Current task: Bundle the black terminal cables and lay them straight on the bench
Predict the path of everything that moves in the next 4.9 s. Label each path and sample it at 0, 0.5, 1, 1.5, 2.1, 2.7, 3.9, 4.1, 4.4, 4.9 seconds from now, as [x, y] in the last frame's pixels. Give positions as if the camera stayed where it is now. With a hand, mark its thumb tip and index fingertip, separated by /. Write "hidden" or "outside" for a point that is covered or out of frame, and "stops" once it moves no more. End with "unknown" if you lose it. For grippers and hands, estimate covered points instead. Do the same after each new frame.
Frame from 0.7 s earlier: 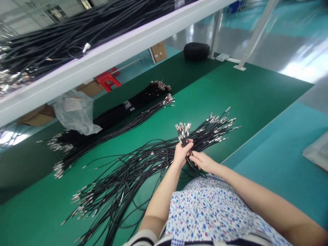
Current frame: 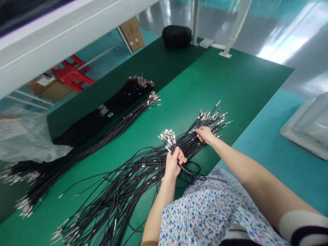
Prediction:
bunch of black cables with metal terminals: [175, 156] [176, 155] [178, 162] [182, 161] [183, 160] [184, 158] [182, 165] [181, 165] [177, 163] [182, 164]
left hand: [178, 146]/[178, 154] [181, 145]/[179, 154] [182, 150]/[180, 158] [188, 151]/[188, 150] [188, 151]/[188, 151] [189, 149]/[186, 150] [188, 155]/[185, 155] [186, 155]/[184, 154] [180, 153]/[182, 153] [185, 153]/[187, 153]
right hand: [197, 131]/[198, 133] [201, 151]/[203, 151] [193, 151]/[195, 154] [196, 161]/[199, 166] [193, 170]/[198, 175] [205, 147]/[206, 150] [202, 138]/[204, 141] [203, 139]/[205, 140] [208, 142]/[209, 140] [191, 166]/[193, 169]

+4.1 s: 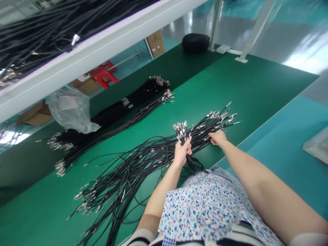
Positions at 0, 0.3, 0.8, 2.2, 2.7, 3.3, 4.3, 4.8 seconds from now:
bunch of black cables with metal terminals: [186, 148] [182, 146] [187, 147] [182, 150] [191, 147] [188, 146] [179, 145] [160, 155]
left hand: [191, 138]/[189, 140] [186, 137]/[188, 139] [191, 137]/[192, 139] [187, 141]/[188, 146] [198, 143]/[199, 141] [195, 141]/[194, 140] [185, 140]/[185, 141] [168, 143]/[170, 143]
right hand: [209, 134]/[210, 135] [213, 135]/[215, 134] [194, 148]/[196, 153] [210, 141]/[212, 142] [201, 143]/[204, 149] [211, 147]/[214, 149] [211, 134]/[213, 134] [230, 131]/[224, 133]

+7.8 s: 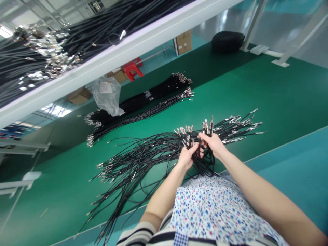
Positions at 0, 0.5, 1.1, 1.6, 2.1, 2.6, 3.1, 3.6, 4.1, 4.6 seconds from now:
bunch of black cables with metal terminals: [197, 149] [200, 148] [199, 148] [200, 147] [201, 147] [201, 147] [203, 147] [202, 146] [202, 145] [205, 142]
left hand: [199, 144]/[201, 145] [204, 146]/[205, 150] [203, 146]/[205, 150] [200, 144]/[202, 149] [205, 143]/[206, 148] [201, 141]/[205, 145] [202, 142]/[205, 146] [204, 143]/[207, 148] [209, 148]/[208, 149] [216, 145]/[213, 145]
right hand: [199, 133]/[201, 137] [195, 136]/[201, 139] [195, 137]/[197, 138] [195, 138]/[199, 139] [198, 134]/[201, 136] [199, 133]/[200, 133] [202, 133]/[202, 134] [197, 135]/[198, 136] [195, 137]/[194, 137] [197, 133]/[200, 130]

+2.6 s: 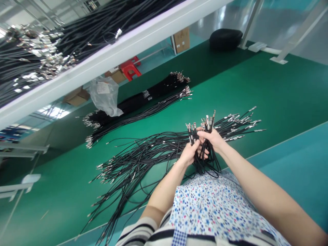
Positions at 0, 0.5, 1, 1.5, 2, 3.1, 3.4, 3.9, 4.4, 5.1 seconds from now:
bunch of black cables with metal terminals: [200, 146] [202, 146] [202, 145] [201, 144] [204, 141] [200, 135] [170, 141] [150, 162] [186, 155] [171, 154]
left hand: [200, 140]/[204, 144] [201, 141]/[204, 144] [203, 142]/[206, 146] [209, 146]/[207, 148] [215, 143]/[212, 143] [205, 128]/[200, 133] [173, 126]/[167, 129] [154, 144]/[146, 150] [196, 147]/[191, 149] [174, 143]/[172, 147]
right hand: [198, 132]/[198, 132] [200, 132]/[201, 133] [196, 134]/[196, 135] [194, 136]/[193, 136] [196, 132]/[198, 129] [207, 114]/[205, 111] [212, 143]/[216, 151] [213, 146]/[213, 148] [190, 154]/[186, 154] [214, 141]/[216, 143]

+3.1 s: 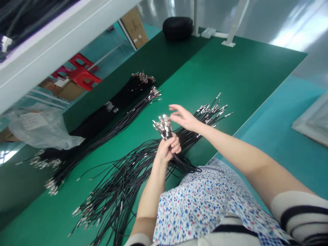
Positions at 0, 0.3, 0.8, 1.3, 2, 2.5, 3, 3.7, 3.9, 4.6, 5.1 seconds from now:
bunch of black cables with metal terminals: [171, 146] [136, 169] [119, 204] [165, 170] [148, 176] [147, 172] [156, 167] [156, 156] [159, 155] [159, 162] [163, 157]
left hand: [174, 138]/[172, 142] [135, 151]/[131, 155] [119, 179]/[111, 191] [172, 159]/[168, 162] [148, 163]/[148, 167] [151, 159]/[151, 162] [162, 161]/[164, 158] [160, 146]/[159, 147] [163, 144]/[160, 146] [162, 149]/[160, 150] [167, 148]/[168, 144]
right hand: [174, 119]/[172, 116] [191, 140]/[196, 148] [193, 143]/[193, 146] [168, 167]/[164, 169] [193, 138]/[195, 140] [175, 153]/[176, 155] [163, 164]/[162, 168] [190, 138]/[192, 144] [196, 134]/[198, 139] [215, 122]/[214, 125] [171, 148]/[172, 153]

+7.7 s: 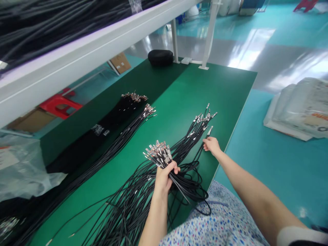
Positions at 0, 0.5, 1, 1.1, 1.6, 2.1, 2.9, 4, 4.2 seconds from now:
bunch of black cables with metal terminals: [171, 175] [174, 181] [170, 174] [169, 173] [173, 181] [181, 182] [178, 166] [182, 172] [177, 166]
left hand: [175, 162]/[174, 165] [180, 171]/[178, 161] [171, 163]/[172, 159] [170, 164]/[173, 158] [177, 169]/[174, 163] [186, 171]/[183, 167] [182, 155]/[178, 154] [185, 163]/[183, 161] [179, 156]/[177, 155]
right hand: [203, 141]/[203, 144] [180, 176]/[180, 177] [198, 130]/[201, 135] [198, 131]/[202, 135] [188, 156]/[193, 158] [190, 161]/[191, 165] [200, 129]/[200, 133] [199, 139]/[202, 144] [220, 131]/[222, 136]

